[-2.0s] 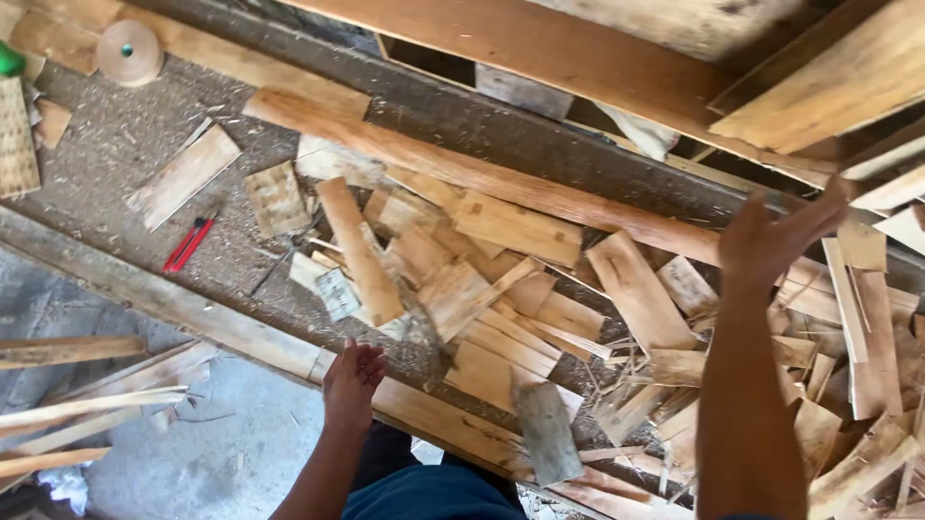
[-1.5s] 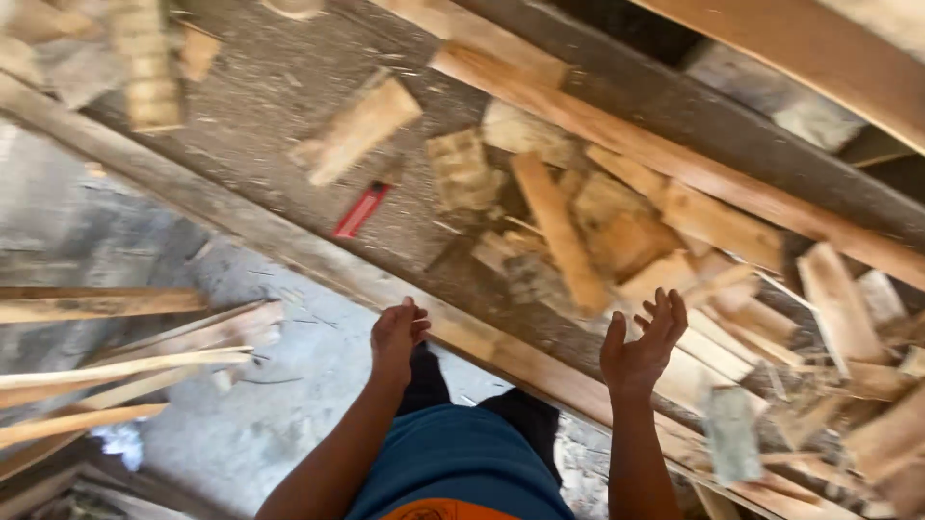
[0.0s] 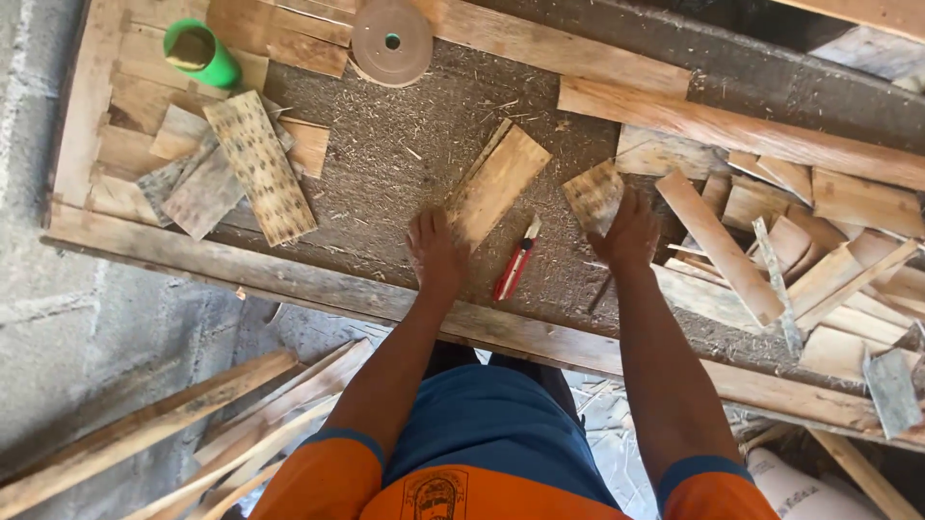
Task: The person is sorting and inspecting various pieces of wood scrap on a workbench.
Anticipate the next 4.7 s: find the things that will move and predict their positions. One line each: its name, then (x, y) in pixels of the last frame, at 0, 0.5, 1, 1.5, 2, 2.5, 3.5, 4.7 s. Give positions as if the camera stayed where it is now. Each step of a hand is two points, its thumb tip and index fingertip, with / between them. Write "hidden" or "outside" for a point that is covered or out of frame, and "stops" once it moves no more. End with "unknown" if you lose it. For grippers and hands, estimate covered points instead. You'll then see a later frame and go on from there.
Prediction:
tan rectangular veneer piece: (497, 185) (493, 194) (434, 165) (414, 173) stops
thin wood stick: (481, 160) (481, 160) (481, 160) (474, 164) (475, 162) (572, 122) stops
short spotted veneer piece: (596, 196) (585, 221) (596, 243) (588, 254) (571, 248) (577, 253) (572, 236) hidden
small gray wood scrap: (642, 304) (642, 304) (642, 304) (642, 304) (627, 291) (608, 300) (571, 250) hidden
short tan veneer piece: (824, 280) (824, 280) (824, 280) (824, 280) (824, 280) (824, 280) (813, 269) (583, 245)
left hand: (465, 244)/(438, 204) (448, 232)/(443, 223) (406, 220)/(404, 209) (444, 217)/(436, 206) (466, 212)/(465, 204) (584, 243)/(573, 230) (556, 261)/(540, 235) (558, 239)/(550, 234)
right hand: (588, 232)/(630, 185) (605, 231)/(612, 222) (599, 266)/(602, 257) (594, 275)/(599, 261) (609, 297)/(642, 286) (628, 307)/(635, 304) (764, 270)/(811, 277) (710, 284)/(702, 274)

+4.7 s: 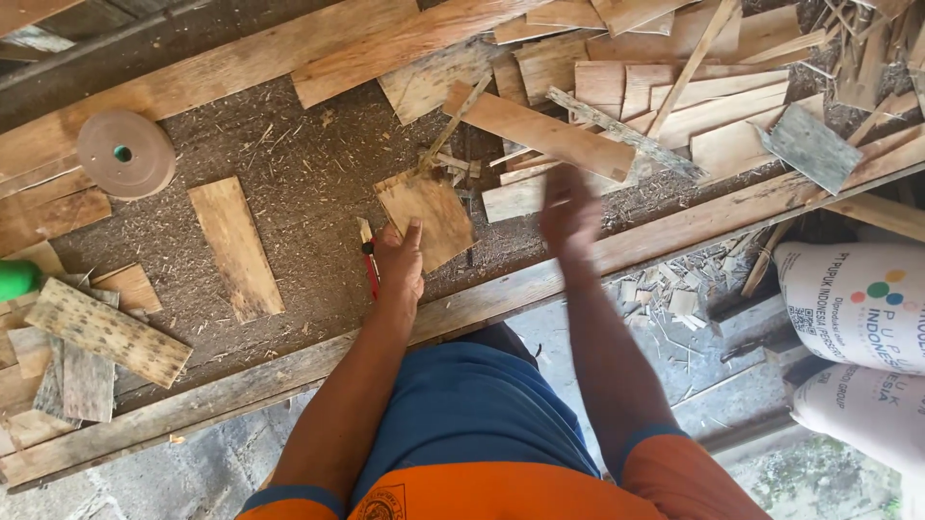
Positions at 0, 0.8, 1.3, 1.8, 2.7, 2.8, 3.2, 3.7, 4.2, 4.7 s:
red utility knife: (370, 260) (370, 260) (370, 260) (370, 260) (370, 260) (370, 260) (370, 260) (370, 260) (370, 260) (405, 268)
short tan veneer piece: (426, 217) (414, 264) (409, 248) (357, 239) hidden hidden hidden hidden hidden hidden
gray weathered veneer piece: (811, 147) (813, 155) (769, 93) (400, 227) (316, 229) (316, 226) (304, 219) outside outside outside
left hand: (417, 218)/(414, 215) (406, 257)/(395, 240) (399, 251)/(396, 240) (394, 239)/(397, 231) (328, 237)/(305, 211) (322, 230)/(316, 219) (321, 227)/(320, 222) outside/(112, 21) outside (193, 168)/(195, 172)
right hand: (572, 171)/(562, 165) (799, 165)/(792, 164) (734, 131)/(742, 114) (435, 247)/(431, 199) (346, 227)/(339, 217) (341, 225)/(334, 216) (342, 219)/(337, 199) (426, 220)/(431, 197) (471, 246)/(473, 228) (387, 288)/(402, 241)

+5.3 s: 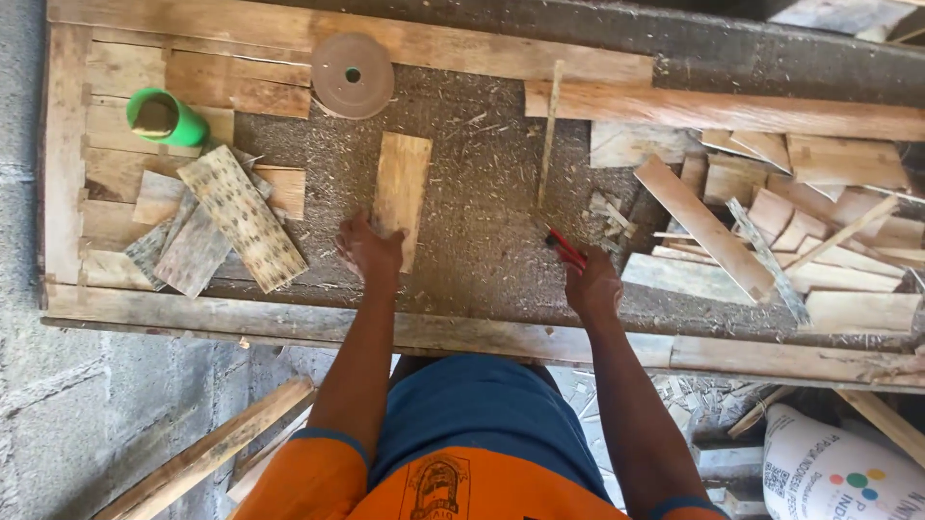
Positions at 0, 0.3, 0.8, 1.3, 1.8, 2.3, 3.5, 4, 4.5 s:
red utility knife: (562, 246) (579, 259) stops
tan rectangular veneer piece: (400, 199) (397, 197) (512, 248) (513, 260) (512, 262) (493, 261) (527, 267) (567, 257) (505, 257)
pale stained veneer piece: (643, 146) (643, 146) (643, 146) (656, 150) (667, 154) (593, 190) (489, 192) (453, 214) (438, 239)
left hand: (405, 236)/(364, 210) (368, 224)/(363, 212) (471, 229)/(472, 227) (467, 278)/(437, 232) (471, 283)/(441, 236) (467, 281)/(437, 236) (429, 202)/(429, 195) (392, 226)/(395, 217) (407, 235)/(404, 218)
right hand: (570, 265)/(582, 248) (598, 255)/(617, 244) (647, 222)/(678, 180) (627, 189)/(612, 154) (608, 161)/(605, 153) (518, 216)/(522, 208) (556, 301)/(570, 247) (564, 322)/(611, 267) (523, 309)/(557, 247)

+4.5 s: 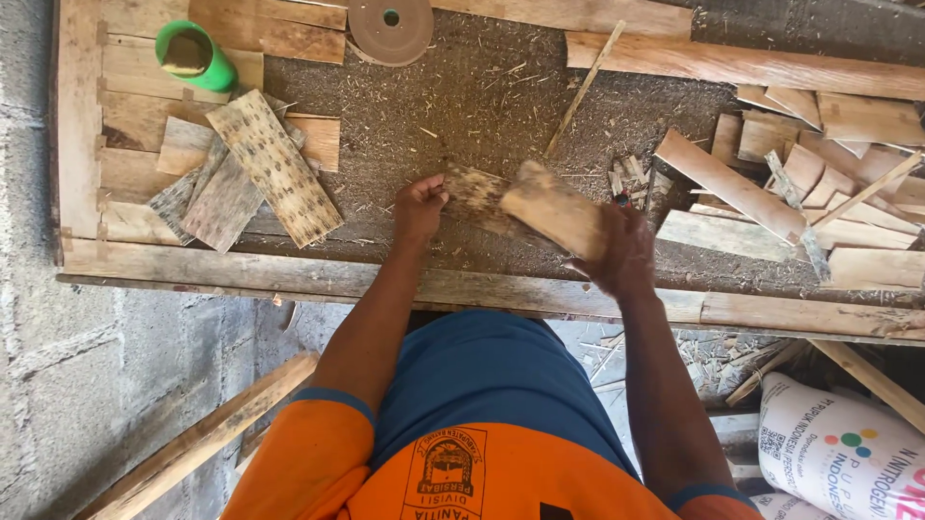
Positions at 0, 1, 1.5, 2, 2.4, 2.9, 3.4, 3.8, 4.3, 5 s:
tan rectangular veneer piece: (558, 214) (511, 166) (526, 185) (512, 188) (513, 190) (510, 190) (525, 186) (535, 194) (504, 221) (498, 219)
pale stained veneer piece: (481, 196) (440, 170) hidden hidden hidden hidden hidden hidden hidden hidden
left hand: (444, 193)/(441, 176) (436, 189)/(431, 180) (492, 208)/(456, 163) (544, 218)/(501, 148) (542, 223)/(502, 147) (535, 217)/(503, 154) (547, 229)/(507, 147) (455, 196)/(449, 174) (447, 212)/(446, 206) (439, 218)/(440, 196)
right hand: (568, 268)/(607, 206) (527, 217)/(543, 221) (539, 187)/(539, 186) (513, 204)/(541, 167) (510, 220)/(526, 191) (518, 193)/(534, 151) (542, 200)/(558, 160) (596, 199)/(603, 193) (556, 230)/(561, 224) (552, 224)/(556, 224)

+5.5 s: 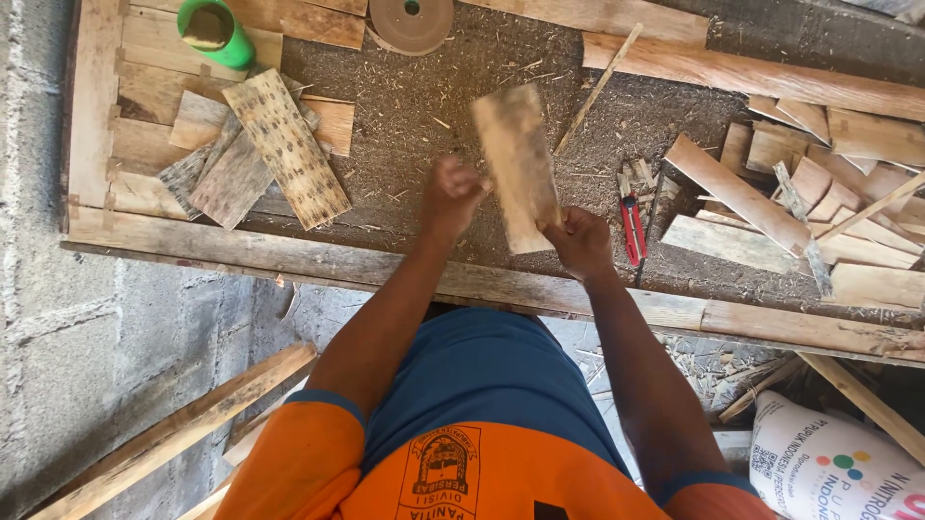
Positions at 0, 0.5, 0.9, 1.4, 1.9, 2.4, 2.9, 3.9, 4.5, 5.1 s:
left hand: (485, 181)/(455, 155) (488, 187)/(486, 173) (479, 189)/(476, 177) (474, 191)/(474, 189) (472, 192)/(472, 188) (476, 192)/(475, 188) (477, 191)/(476, 187) (474, 156)/(480, 152) (468, 184)/(473, 174) (466, 192)/(469, 181)
right hand: (539, 227)/(544, 223) (535, 217)/(537, 204) (508, 229)/(519, 194) (508, 233)/(523, 195) (510, 234)/(524, 194) stops

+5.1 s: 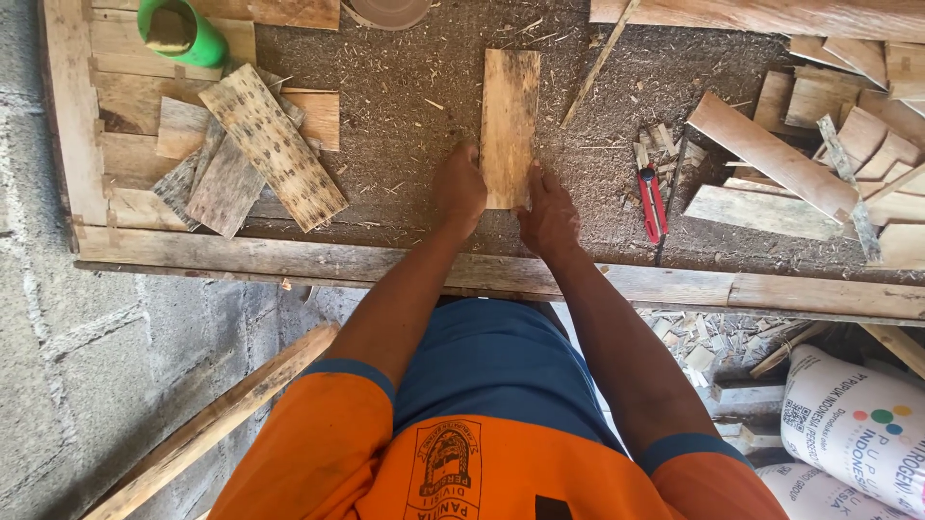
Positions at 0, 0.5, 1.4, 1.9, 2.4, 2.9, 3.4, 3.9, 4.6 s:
red utility knife: (650, 198) (650, 198) (647, 181) (581, 155) (571, 141) (558, 99) (554, 87) (552, 102) (563, 99)
tan rectangular veneer piece: (509, 129) (509, 130) (511, 131) (517, 132) (528, 126) (518, 130) stops
left hand: (472, 169)/(473, 157) (492, 142)/(516, 124) (500, 174)/(522, 123) (512, 171)/(525, 122) (515, 155)/(532, 119) (517, 146)/(534, 107) (509, 150)/(534, 105) (513, 145)/(535, 104) (514, 167)/(543, 104)
right hand: (515, 213)/(538, 161) (515, 214)/(537, 167) (637, 202)/(651, 193) (573, 182)/(586, 145) (566, 181)/(559, 145) (563, 142)/(567, 87) (544, 121)/(567, 80) (555, 140)/(568, 96) (569, 132)/(575, 97)

